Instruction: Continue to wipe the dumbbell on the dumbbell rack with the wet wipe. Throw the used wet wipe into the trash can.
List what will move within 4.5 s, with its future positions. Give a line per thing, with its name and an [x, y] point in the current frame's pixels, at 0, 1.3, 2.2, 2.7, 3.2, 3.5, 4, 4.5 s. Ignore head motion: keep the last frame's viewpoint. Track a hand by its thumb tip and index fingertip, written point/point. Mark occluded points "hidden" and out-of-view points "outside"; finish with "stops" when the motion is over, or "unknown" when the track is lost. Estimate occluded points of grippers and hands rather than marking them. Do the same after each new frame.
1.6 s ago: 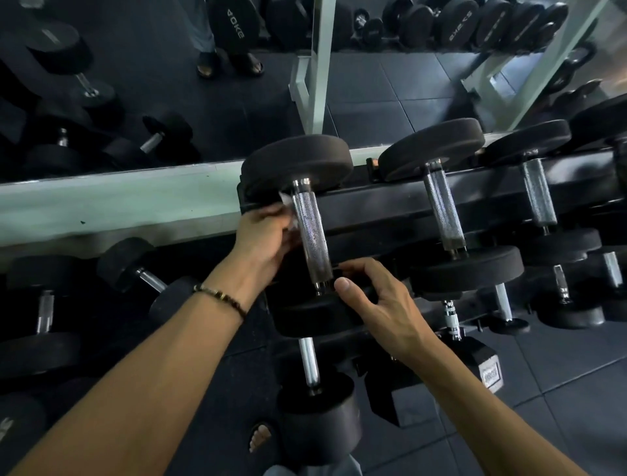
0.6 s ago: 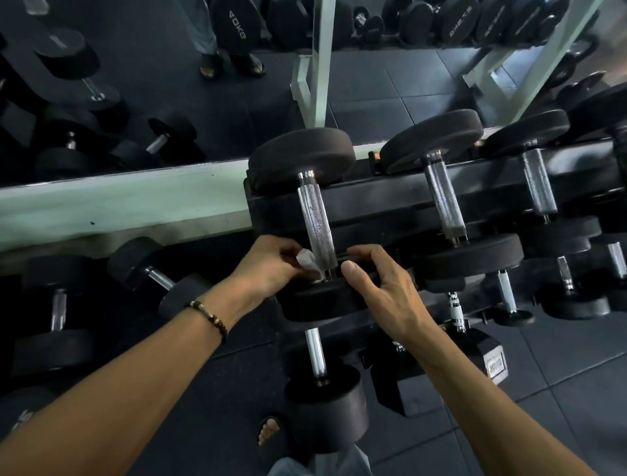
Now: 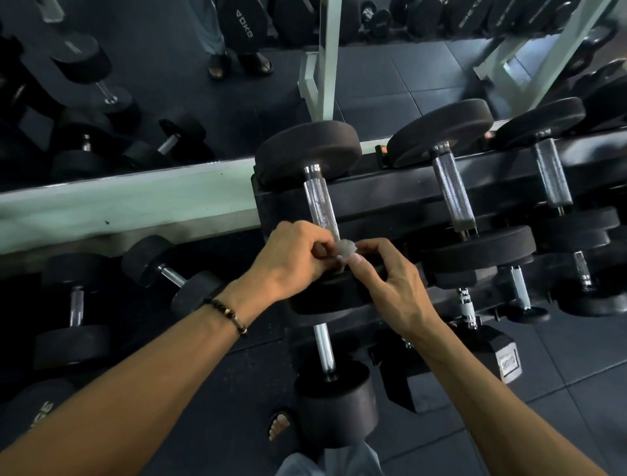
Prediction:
white wet wipe: [344, 249] [329, 174] outside outside outside outside outside outside
left hand: [342, 262]/[339, 259] [324, 168]/[321, 176] outside outside outside outside outside outside
right hand: [355, 254]/[352, 247] [355, 255]/[353, 247] outside outside outside outside outside outside

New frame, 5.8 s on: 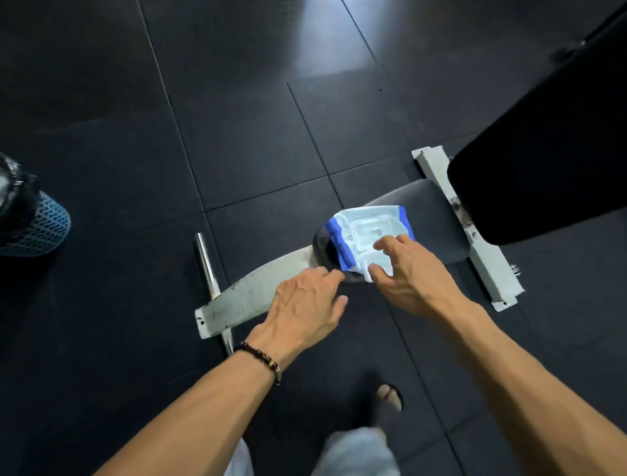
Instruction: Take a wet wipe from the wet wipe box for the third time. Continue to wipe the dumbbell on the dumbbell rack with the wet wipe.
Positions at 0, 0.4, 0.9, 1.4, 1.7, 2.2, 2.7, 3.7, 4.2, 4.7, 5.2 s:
white wet wipe: hidden hidden hidden hidden hidden [379, 227] [406, 206] [128, 388] outside outside outside
left hand: [346, 291]/[340, 274] [370, 268]/[361, 248] [370, 272]/[356, 252] [372, 260]/[352, 226] [373, 260]/[354, 225] [374, 258]/[358, 216] [376, 258]/[360, 219] [96, 419]/[78, 396] outside outside outside
right hand: [372, 261]/[375, 243] [381, 231]/[373, 232] [379, 230]/[375, 230] [374, 231]/[372, 233] [385, 232]/[382, 233] [376, 230]/[378, 232] [398, 180]/[406, 200] [166, 370]/[137, 345] outside outside outside

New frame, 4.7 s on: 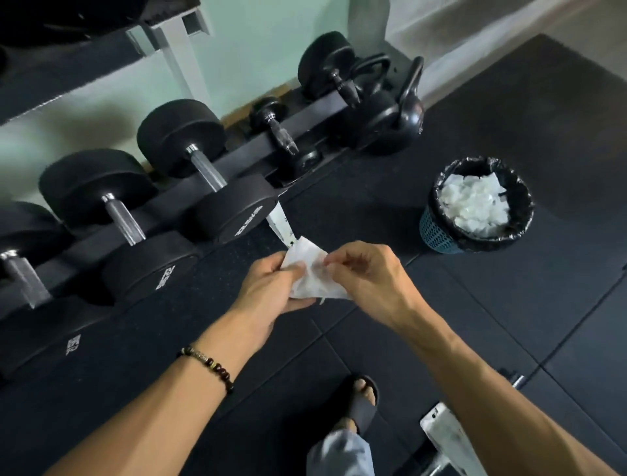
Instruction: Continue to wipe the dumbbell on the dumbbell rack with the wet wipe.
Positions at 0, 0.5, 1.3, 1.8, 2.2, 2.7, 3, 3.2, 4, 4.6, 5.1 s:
white wet wipe: [312, 270] [347, 132] [363, 78] [339, 83] [336, 76] [343, 86] [350, 89] [355, 100] [357, 95] [343, 78] [362, 103]
left hand: [303, 266]/[315, 260] [345, 135]/[346, 110] [382, 104]/[363, 101] [382, 97]/[358, 97] [381, 97]/[356, 97] [380, 98]/[358, 99] stops
right hand: [329, 266]/[322, 268] [363, 127]/[355, 125] [368, 79]/[362, 74] [349, 83]/[347, 84] [348, 75]/[345, 80] [348, 86]/[345, 87] [346, 91]/[350, 89] [360, 107]/[365, 99] [353, 90]/[350, 90] [333, 75]/[336, 77] [366, 106]/[364, 109]

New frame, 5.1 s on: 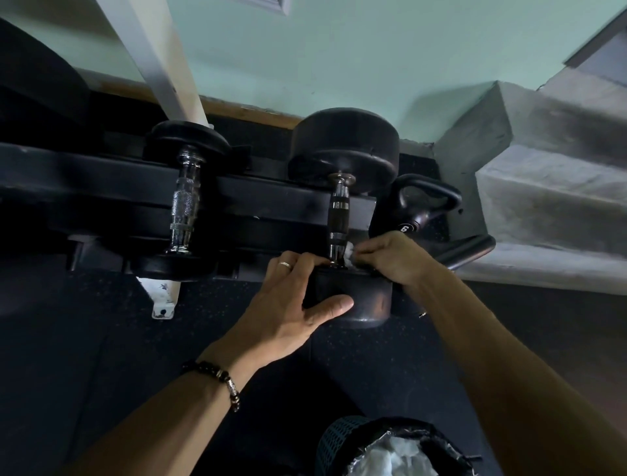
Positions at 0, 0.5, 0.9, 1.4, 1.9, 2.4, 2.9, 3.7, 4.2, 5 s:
white wet wipe: [351, 254] [355, 234] [358, 226] [355, 207] [329, 243] [337, 205] [337, 216] [321, 239] [322, 228] [335, 246]
left hand: [351, 301]/[332, 262] [352, 299]/[331, 264] [351, 298]/[330, 266] [350, 298]/[330, 266] [329, 233]/[339, 218] [336, 192]/[337, 184] [343, 199]/[334, 202] [327, 230]/[338, 238] [326, 221]/[336, 220] [345, 262]/[327, 254]
right hand: [352, 263]/[346, 264] [351, 235]/[342, 227] [354, 227]/[351, 218] [355, 203]/[348, 198] [331, 251]/[337, 230] [342, 263]/[352, 253] [341, 262]/[351, 253] [343, 262]/[349, 256] stops

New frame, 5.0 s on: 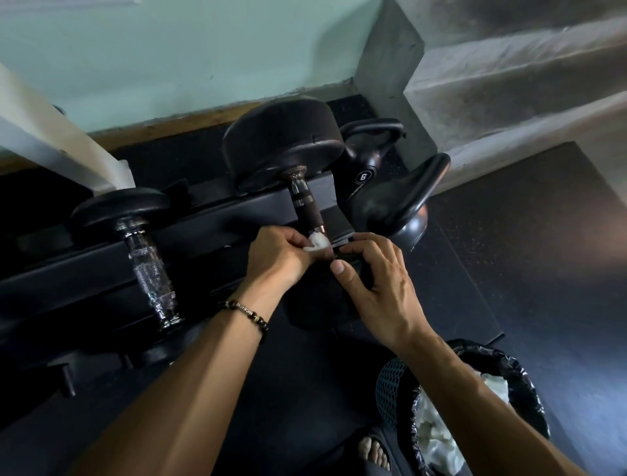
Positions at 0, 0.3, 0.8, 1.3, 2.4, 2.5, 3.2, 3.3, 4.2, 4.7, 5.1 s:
white wet wipe: [317, 241] [318, 237] [296, 230] [287, 201] [184, 312] [165, 327] [155, 308] [142, 295] [157, 301] [164, 267] [143, 263]
left hand: [334, 252]/[313, 252] [327, 238]/[307, 242] [302, 219]/[311, 227] [288, 199]/[294, 189] [179, 308]/[193, 302] [158, 322]/[179, 317] [169, 343]/[158, 337] [167, 342]/[157, 336] [156, 350]/[151, 324] [158, 349]/[155, 327] [154, 351]/[156, 327]
right hand: [338, 261]/[339, 249] [337, 261]/[339, 250] [338, 260]/[340, 251] [339, 259]/[340, 250] [192, 328]/[182, 293] [183, 331]/[174, 322] [174, 311]/[162, 314] [160, 296]/[149, 305] [191, 292]/[163, 295] [164, 273]/[163, 278] [150, 265]/[144, 265]

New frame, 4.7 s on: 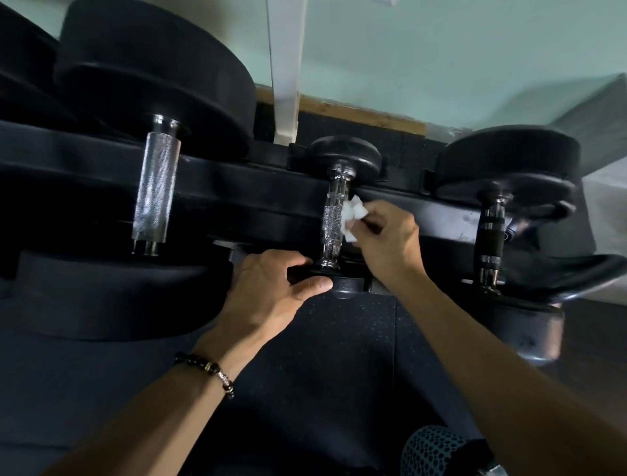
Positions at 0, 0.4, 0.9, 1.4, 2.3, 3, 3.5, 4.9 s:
white wet wipe: [352, 217] [339, 205] [347, 190] [350, 235] [351, 240] [327, 231] [332, 194] [337, 231]
left hand: [337, 279]/[312, 261] [339, 278]/[315, 262] [339, 276]/[316, 264] [339, 275]/[315, 263] [339, 278]/[314, 259] [337, 242]/[351, 216] [334, 191]/[326, 203] [344, 229]/[343, 238]
right hand: [346, 222]/[348, 225] [345, 210]/[338, 207] [365, 193]/[350, 186] [352, 236]/[348, 247] [353, 244]/[346, 238] [341, 228]/[339, 220] [331, 268]/[336, 266] [334, 270]/[349, 274]

